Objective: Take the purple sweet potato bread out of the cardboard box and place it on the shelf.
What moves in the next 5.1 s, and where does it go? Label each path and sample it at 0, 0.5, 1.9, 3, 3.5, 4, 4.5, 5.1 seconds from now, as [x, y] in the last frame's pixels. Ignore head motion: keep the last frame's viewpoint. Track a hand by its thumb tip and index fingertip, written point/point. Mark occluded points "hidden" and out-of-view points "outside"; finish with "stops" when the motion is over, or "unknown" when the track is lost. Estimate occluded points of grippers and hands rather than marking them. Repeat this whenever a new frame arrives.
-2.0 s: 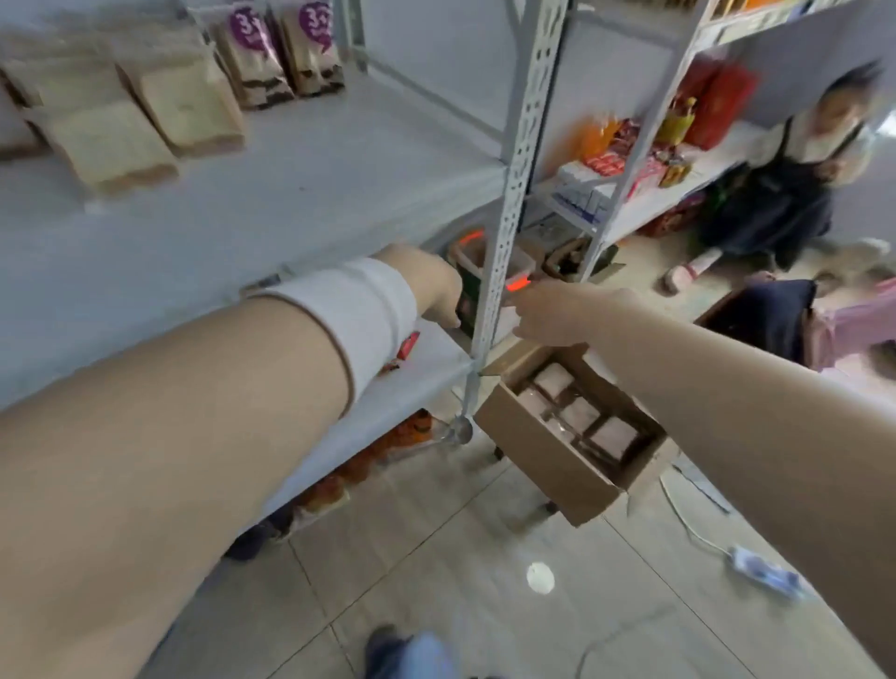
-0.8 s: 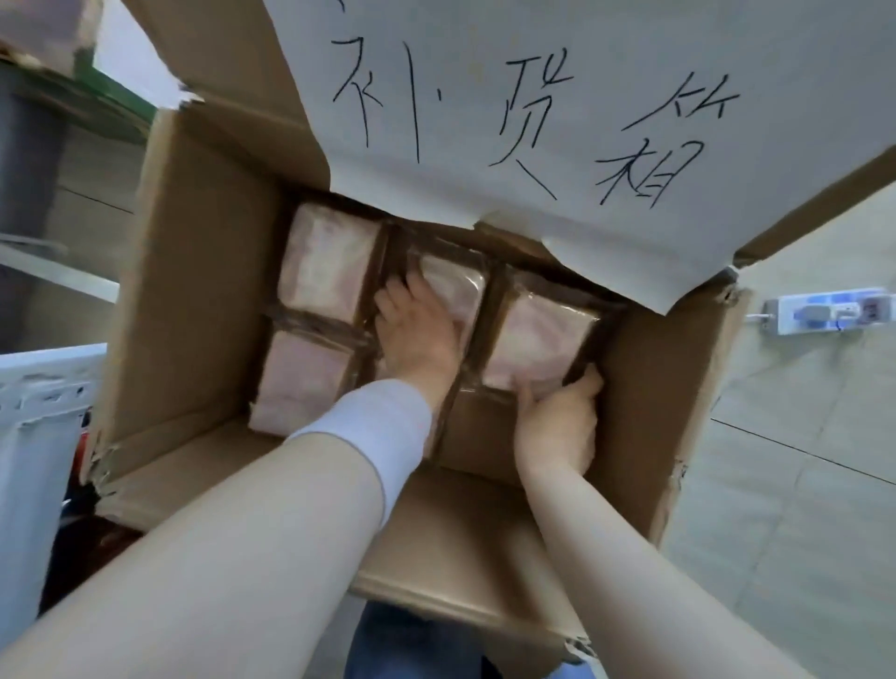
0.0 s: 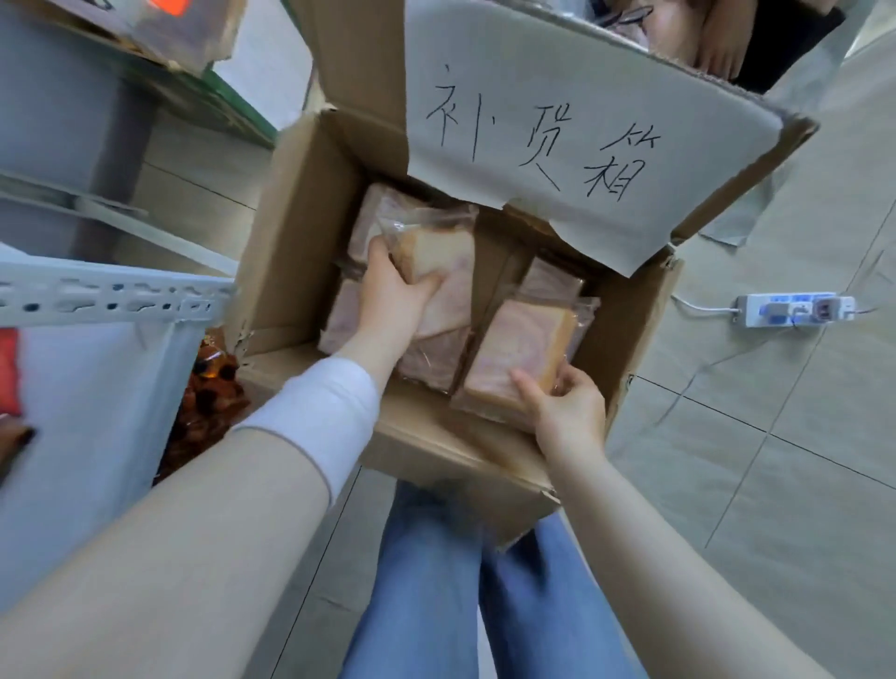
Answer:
wrapped purple swirl bread: [437, 277] outside hidden hidden hidden hidden hidden hidden
wrapped purple swirl bread: [515, 353] outside hidden hidden hidden hidden hidden hidden
right hand: [512, 361]/[551, 357] outside unknown

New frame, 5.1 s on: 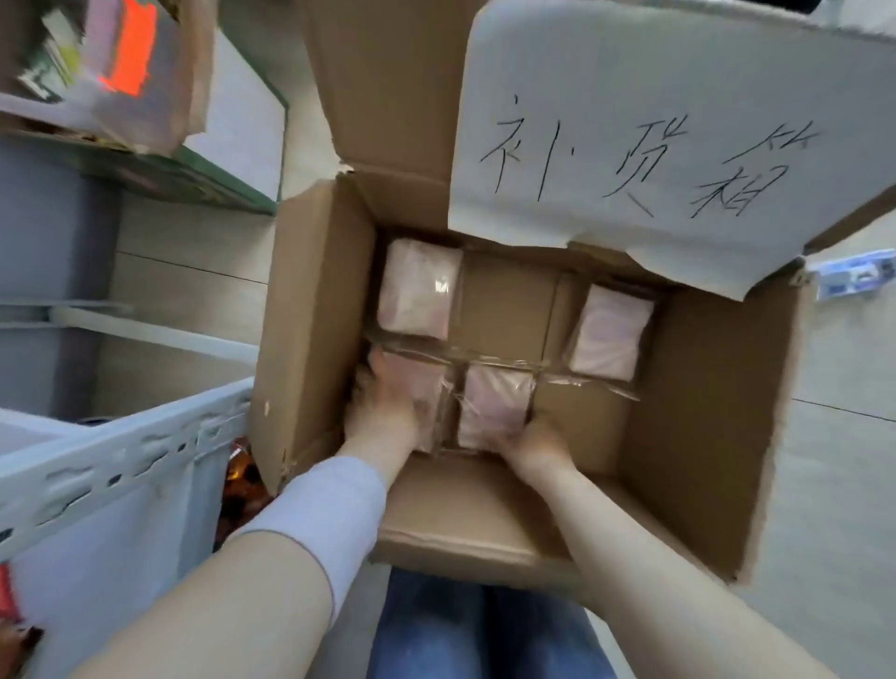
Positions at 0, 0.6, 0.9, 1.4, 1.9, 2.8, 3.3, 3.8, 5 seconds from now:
wrapped purple swirl bread: [413, 393] [422, 410] [404, 420] hidden hidden hidden hidden hidden hidden
wrapped purple swirl bread: [494, 406] [493, 408] [536, 423] hidden hidden hidden hidden hidden hidden
left hand: [423, 396]/[371, 349] [431, 390]/[390, 376] [406, 392]/[364, 378] unknown
right hand: [479, 424]/[517, 425] [483, 426]/[518, 428] [524, 437]/[549, 441] unknown

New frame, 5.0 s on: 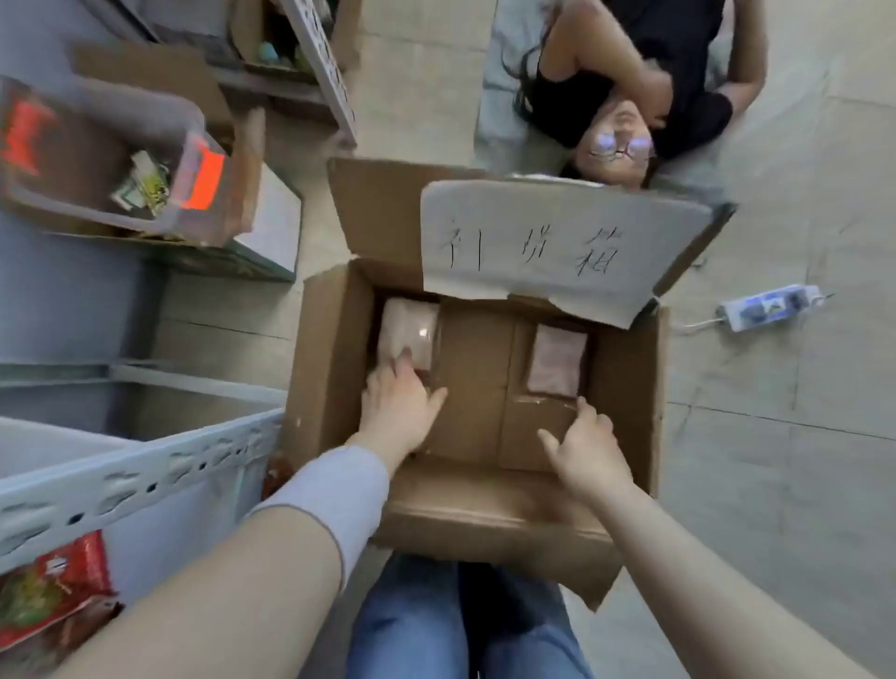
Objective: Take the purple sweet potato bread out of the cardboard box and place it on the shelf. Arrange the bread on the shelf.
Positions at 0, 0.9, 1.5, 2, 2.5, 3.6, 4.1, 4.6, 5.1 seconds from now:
wrapped purple swirl bread: [409, 333] [423, 343] [271, 655] hidden hidden hidden hidden hidden hidden
wrapped purple swirl bread: [557, 360] [535, 367] [545, 547] hidden hidden hidden hidden hidden hidden
left hand: [442, 383]/[401, 345] [451, 336]/[406, 346] [218, 648]/[206, 600] unknown
right hand: [543, 426]/[585, 395] [525, 377]/[545, 386] [550, 634]/[560, 556] unknown

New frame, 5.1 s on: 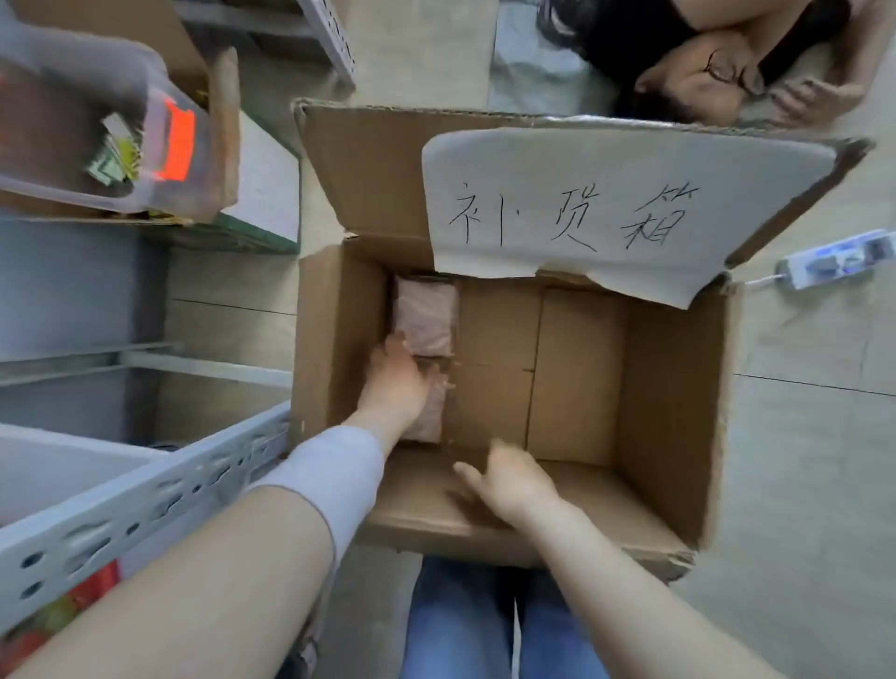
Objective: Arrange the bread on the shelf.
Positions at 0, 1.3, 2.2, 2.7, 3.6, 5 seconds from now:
wrapped purple swirl bread: [426, 316] outside hidden hidden hidden hidden
wrapped purple swirl bread: [424, 407] outside hidden hidden hidden hidden
left hand: [434, 365]/[399, 338] outside unknown
right hand: [458, 459]/[485, 451] outside/[629, 673] unknown

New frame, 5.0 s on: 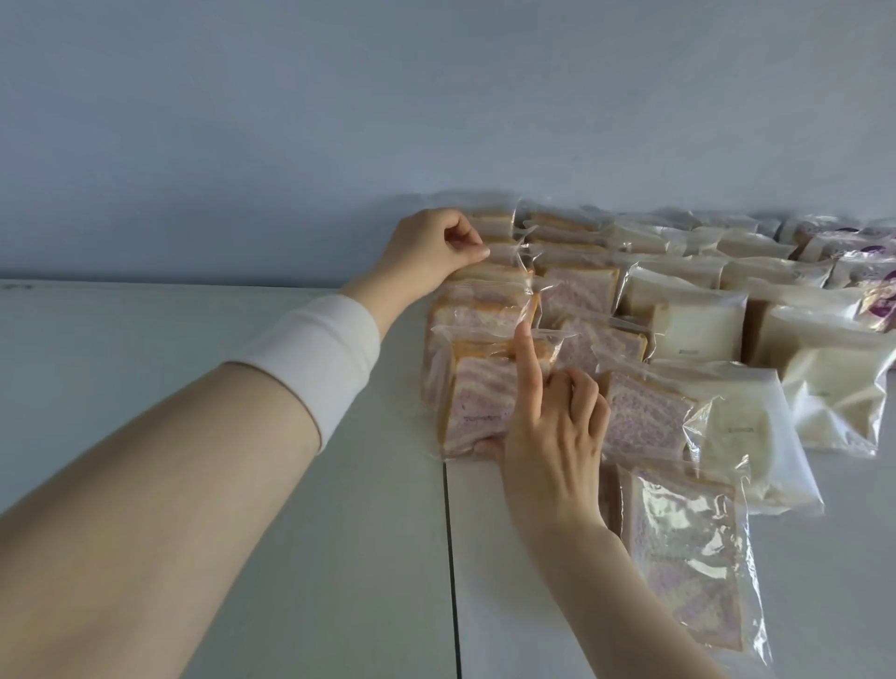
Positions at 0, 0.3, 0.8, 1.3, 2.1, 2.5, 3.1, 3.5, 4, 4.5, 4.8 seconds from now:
wrapped purple swirl bread: [651, 417] [651, 417] [651, 417] [651, 417] [649, 427] [654, 372] [631, 355] [634, 325] [635, 319] [637, 325] [636, 317]
wrapped purple swirl bread: [683, 560] [683, 560] [683, 560] [683, 560] [679, 551] [690, 485] [654, 451] [638, 405] [610, 394] [617, 399] [621, 394]
left hand: [486, 248]/[475, 245] [452, 220]/[444, 219] [420, 311]/[501, 331] [426, 314]/[492, 331] [650, 419]/[648, 340] [645, 389]/[642, 329] [660, 370]/[640, 299] [649, 341]/[644, 276] [659, 360]/[640, 250] [656, 367]/[643, 256] [645, 361]/[636, 256]
right hand: [523, 429]/[537, 331] [514, 435]/[545, 330] [522, 424]/[532, 319] [516, 405]/[544, 315] [675, 574]/[714, 494] [660, 510]/[722, 456] [640, 472]/[681, 417] [612, 427]/[701, 353] [588, 407]/[672, 337] [587, 410]/[683, 347] [588, 395]/[676, 339]

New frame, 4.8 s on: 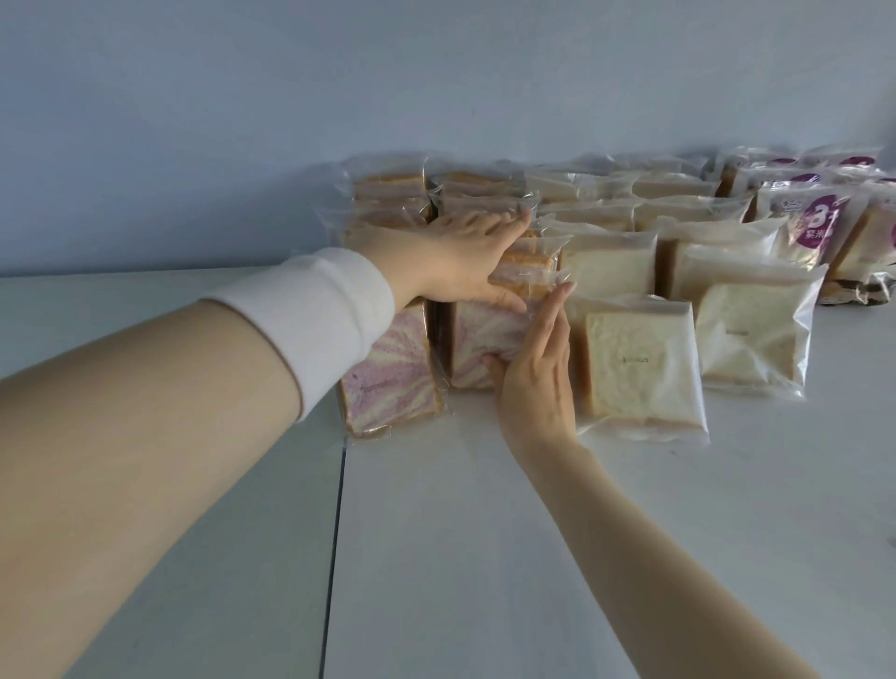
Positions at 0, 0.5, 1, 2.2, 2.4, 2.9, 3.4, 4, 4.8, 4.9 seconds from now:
wrapped purple swirl bread: [521, 263] [507, 275] [507, 275] [507, 275] [507, 275] [507, 275] hidden hidden hidden hidden
wrapped purple swirl bread: [389, 370] [385, 370] [408, 339] [400, 335] [398, 340] [455, 392] stops
wrapped purple swirl bread: [494, 337] [503, 357] [503, 357] [501, 330] [504, 335] [520, 356] stops
wrapped white bread: [641, 367] [641, 367] [641, 367] [641, 367] [641, 367] [641, 367] [641, 367] [629, 321] [615, 306] [616, 307]
left hand: [529, 306]/[526, 204] [372, 350]/[367, 218] [375, 333]/[399, 256] [405, 331]/[362, 285] [414, 329]/[356, 289] [544, 224]/[542, 159] [650, 362]/[635, 289] [639, 313]/[625, 252] [635, 302]/[633, 238] [630, 309]/[633, 238]
right hand: [490, 346]/[556, 281] [418, 417]/[444, 331] [412, 390]/[432, 315] [477, 347]/[556, 283] [487, 349]/[558, 281] [663, 289]/[687, 233] [698, 409]/[713, 378] [641, 361]/[687, 290] [621, 343]/[669, 284] [619, 346]/[672, 285]

